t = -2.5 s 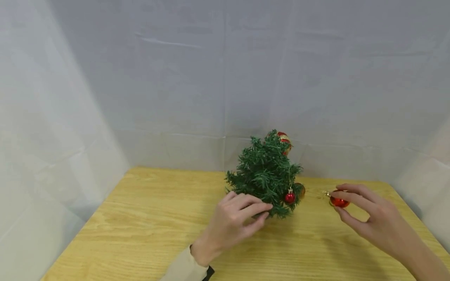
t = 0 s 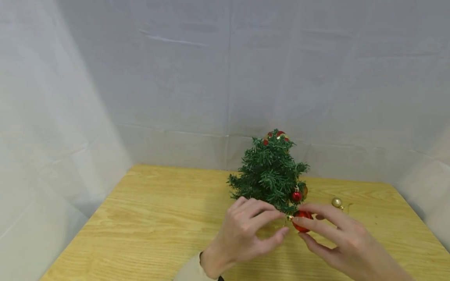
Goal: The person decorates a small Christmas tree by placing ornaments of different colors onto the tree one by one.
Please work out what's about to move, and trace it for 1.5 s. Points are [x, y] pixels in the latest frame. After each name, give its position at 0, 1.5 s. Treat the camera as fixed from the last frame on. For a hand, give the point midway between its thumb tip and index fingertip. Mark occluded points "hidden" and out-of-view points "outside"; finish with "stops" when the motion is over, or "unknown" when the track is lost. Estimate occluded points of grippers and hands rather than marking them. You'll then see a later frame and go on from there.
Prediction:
shiny red ball ornament: [303, 221] [315, 231]
right hand: [290, 229] [283, 222]

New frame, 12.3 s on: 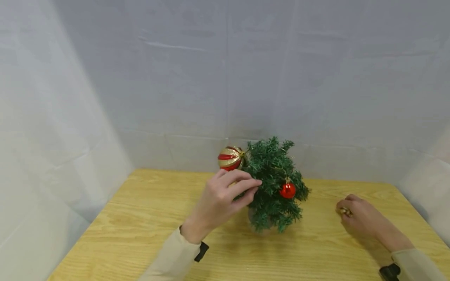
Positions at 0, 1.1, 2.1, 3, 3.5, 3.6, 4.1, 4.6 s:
small green Christmas tree: [274, 184] [271, 184] [271, 184] [267, 183] stops
small gold ball ornament: [345, 210] [346, 209] [349, 209] [331, 215] [319, 210] [317, 209] [303, 211] [294, 213]
left hand: [252, 186] [251, 184] [250, 184] [253, 184] [252, 187] [253, 188] [260, 199] [265, 204]
right hand: [328, 212] [332, 210] [340, 214] [325, 222] [313, 217] [311, 218] [296, 218] [287, 219]

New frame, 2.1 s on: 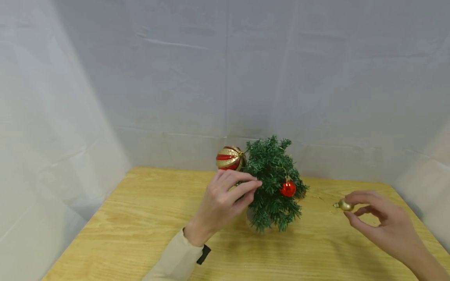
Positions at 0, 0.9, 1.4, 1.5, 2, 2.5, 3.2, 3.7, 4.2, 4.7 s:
small gold ball ornament: [346, 205] [332, 212] [322, 207] [320, 207] [306, 209] [298, 211] [305, 215] [304, 226] [301, 228] [260, 220]
left hand: [251, 184] [254, 184] [254, 187] [254, 188] [262, 198] [267, 203] [261, 205] [260, 206] stops
right hand: [337, 210] [326, 218] [316, 214] [313, 215] [300, 216] [291, 217] [291, 218] [283, 225] [274, 221] [277, 216]

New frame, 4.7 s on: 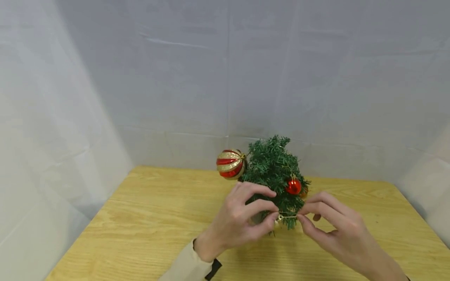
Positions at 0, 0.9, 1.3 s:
small gold ball ornament: [274, 222] [270, 211] [261, 201]
left hand: [269, 209] [253, 196] [245, 185]
right hand: [292, 217] [277, 202] [270, 190]

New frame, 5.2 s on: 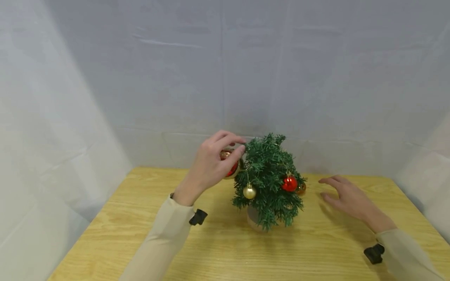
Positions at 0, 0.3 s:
right hand: [311, 187] [321, 196]

